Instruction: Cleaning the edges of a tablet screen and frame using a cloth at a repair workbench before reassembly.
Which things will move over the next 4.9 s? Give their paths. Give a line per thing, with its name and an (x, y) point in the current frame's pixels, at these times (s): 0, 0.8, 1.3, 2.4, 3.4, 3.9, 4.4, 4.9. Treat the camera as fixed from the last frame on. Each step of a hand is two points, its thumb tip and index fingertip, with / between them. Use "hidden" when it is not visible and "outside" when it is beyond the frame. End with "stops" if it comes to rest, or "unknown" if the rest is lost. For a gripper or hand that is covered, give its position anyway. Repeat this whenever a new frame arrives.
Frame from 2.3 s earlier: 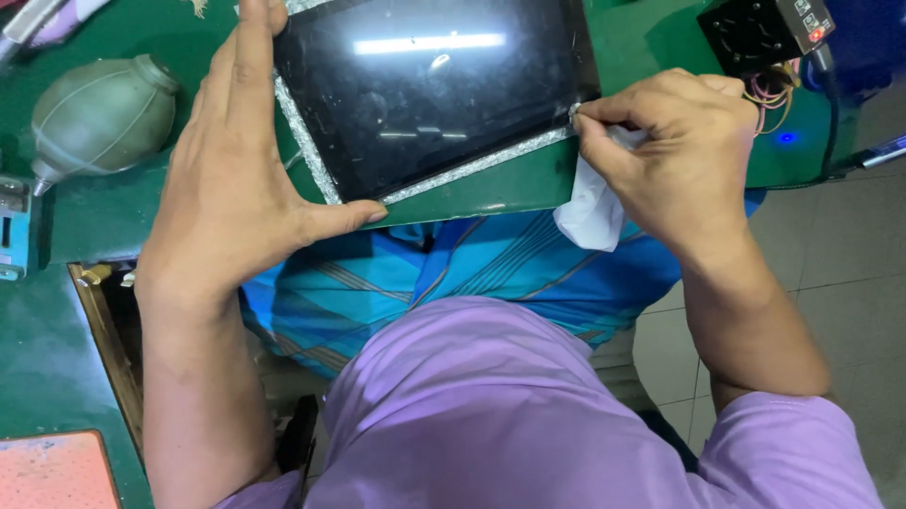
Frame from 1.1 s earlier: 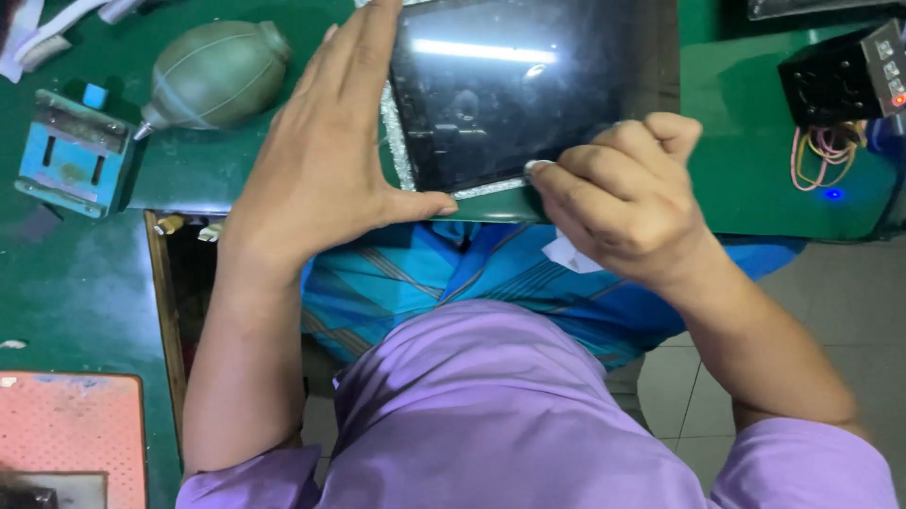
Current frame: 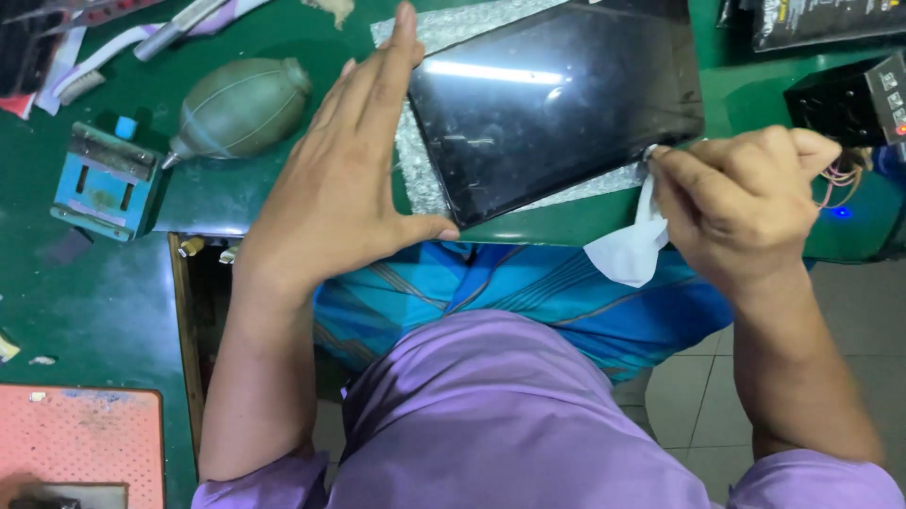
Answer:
black tablet: (545, 99) (591, 100) (554, 108) (522, 113) (527, 123) stops
white cleaning cloth: (631, 240) (696, 250) (664, 225) (647, 195) (647, 248) (637, 258) (613, 249) (617, 254)
left hand: (462, 247)/(405, 16) (584, 231)/outside (575, 231)/outside (548, 227)/(632, 18) (554, 217)/(634, 25) (551, 216)/(628, 22) (553, 218)/(626, 21) (556, 223)/(627, 22)
right hand: (650, 150)/(654, 162) (709, 192)/(718, 191) (679, 134)/(683, 142) (692, 119)/(685, 81) (679, 188)/(661, 159) (679, 196)/(652, 169) (639, 206)/(620, 167) (650, 193)/(624, 157)

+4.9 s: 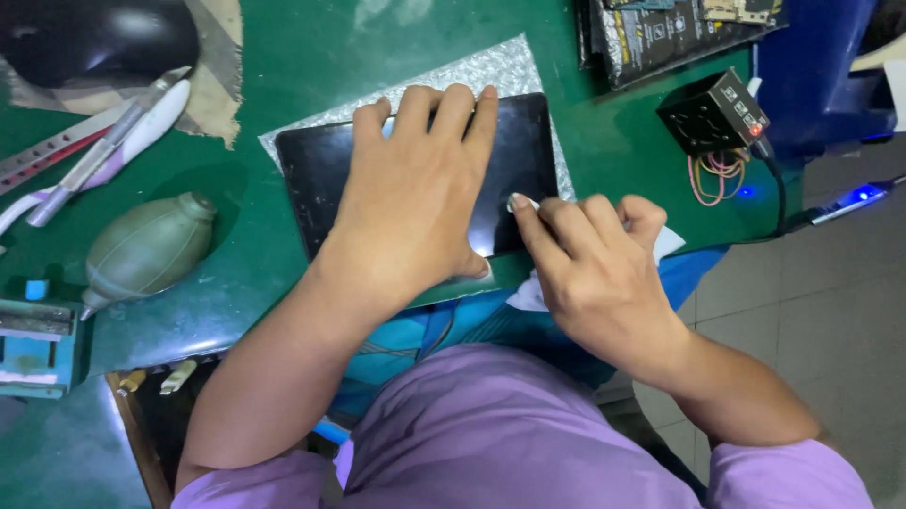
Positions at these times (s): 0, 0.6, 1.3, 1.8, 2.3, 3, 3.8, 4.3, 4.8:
white cleaning cloth: (531, 290) (536, 304) (562, 265) (566, 261) (572, 284) (578, 288) (558, 275) (558, 276) (599, 262)
left hand: (480, 263)/(486, 83) (482, 267)/(488, 84) (474, 258)/(475, 86) (473, 256)/(468, 96) (477, 264)/(465, 92) (478, 270)/(472, 84) stops
right hand: (546, 228)/(515, 201) (540, 247)/(528, 221) (544, 181)/(548, 188) (546, 173)/(551, 180) (552, 194)/(547, 203) (562, 201)/(550, 212) (519, 194)/(511, 204) (515, 191)/(511, 203) (586, 194)/(588, 194)

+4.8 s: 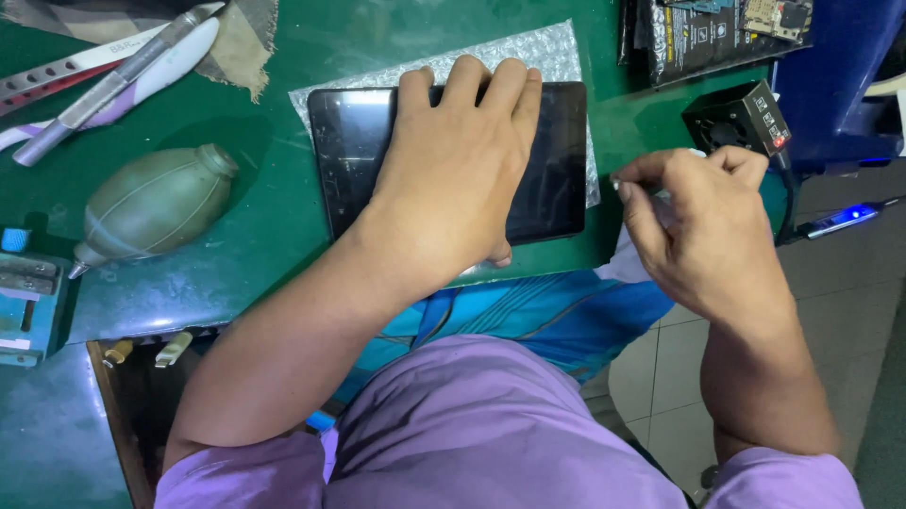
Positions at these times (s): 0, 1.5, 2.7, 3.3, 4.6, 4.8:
black tablet: (449, 167) (450, 166) (451, 164) (469, 165) (498, 157) (493, 157)
white cleaning cloth: (626, 257) (616, 268) (598, 226) (597, 229) (603, 284) (595, 279)
left hand: (500, 257)/(527, 60) (499, 255)/(527, 62) (503, 255)/(540, 67) (495, 267)/(556, 80) (550, 213)/(494, 70) (549, 215)/(492, 70)
right hand: (619, 188)/(621, 188) (588, 198)/(587, 197) (600, 115)/(597, 126) (609, 95)/(604, 92) (581, 259)/(581, 262) (578, 235)/(571, 244)

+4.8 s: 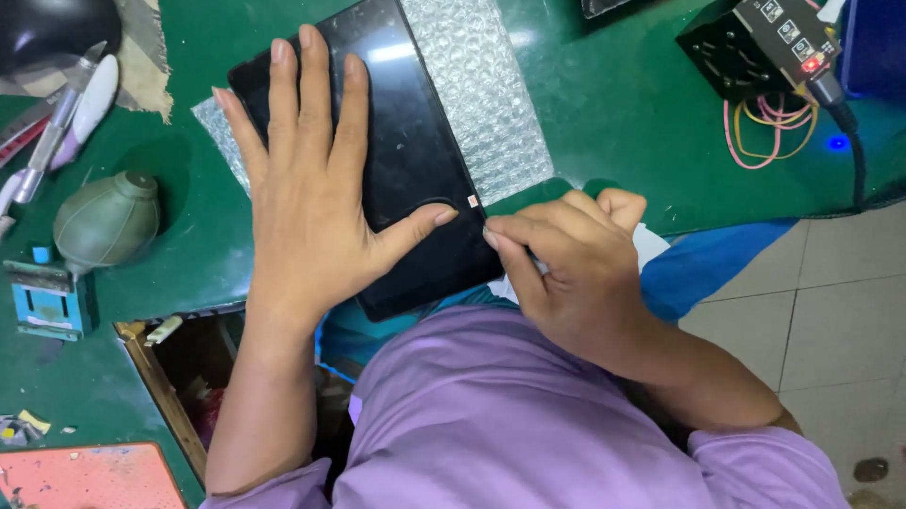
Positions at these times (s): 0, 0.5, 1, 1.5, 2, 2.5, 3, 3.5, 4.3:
black tablet: (375, 156) (358, 172) (331, 173) (335, 174) (333, 173) (334, 170) (331, 172) (340, 166) (337, 176)
white cleaning cloth: (517, 280) (499, 289) (480, 288) (471, 287) (472, 282) (473, 262) (495, 296) (483, 267) (444, 275)
left hand: (461, 209)/(356, 57) (445, 211)/(343, 60) (426, 196)/(313, 58) (426, 193)/(323, 81) (427, 197)/(320, 77) (427, 200)/(320, 51) (425, 201)/(320, 55) (431, 199)/(324, 48) (425, 197)/(322, 77)
right hand: (496, 230)/(490, 239) (500, 238)/(493, 240) (483, 253)/(476, 261) (491, 257)/(463, 248) (502, 247)/(453, 233) (501, 231)/(447, 216) (476, 286)/(469, 251) (482, 271)/(477, 261) (457, 287)/(436, 270)

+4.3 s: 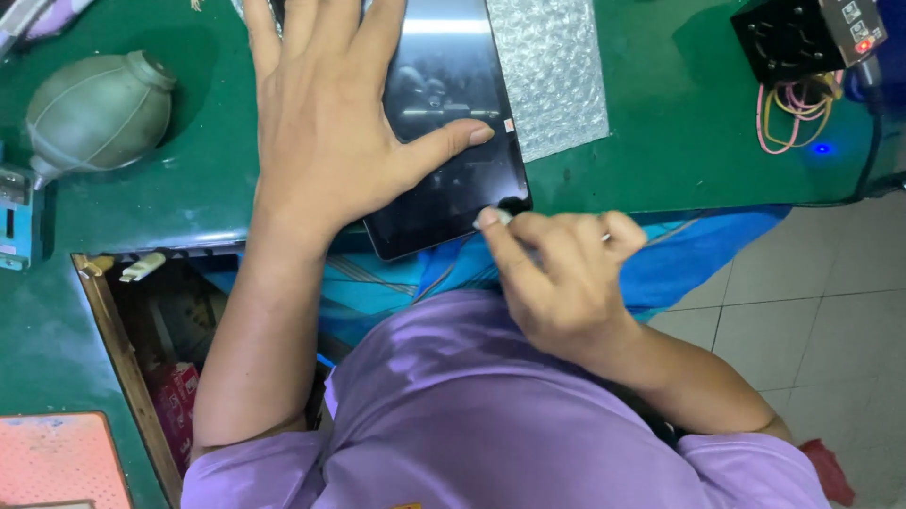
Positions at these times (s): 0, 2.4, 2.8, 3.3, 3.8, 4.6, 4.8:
black tablet: (405, 88) hidden (417, 83) (449, 103) (438, 97) stops
white cleaning cloth: (495, 218) (587, 236) (532, 257) (612, 265) (556, 162) (577, 269) (575, 267)
right hand: (507, 231)/(489, 212) (617, 217)/(600, 191) (549, 225)/(537, 203) (609, 203)/(603, 192) (542, 153)/(526, 118) (568, 159)/(557, 123) (558, 161)/(551, 123)

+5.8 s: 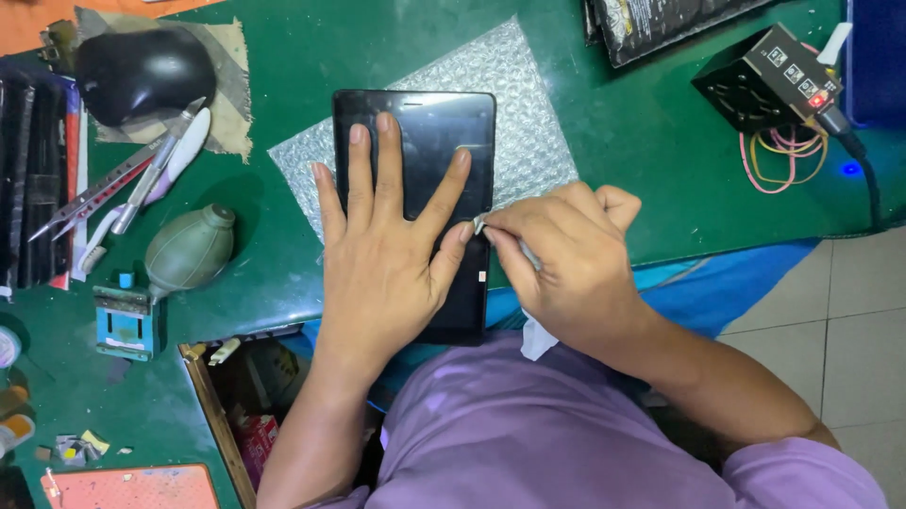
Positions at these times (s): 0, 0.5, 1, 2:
black tablet: (413, 216) (409, 207) (397, 192) (413, 177)
white cleaning cloth: (535, 318) (523, 230) (493, 197) (552, 268)
left hand: (471, 222)/(466, 149) (468, 219)/(465, 149) (460, 211)/(459, 140) (448, 213)/(456, 114)
right hand: (489, 218)/(487, 224) (513, 241)/(487, 208) (513, 197)/(482, 144) (567, 185)/(546, 183)

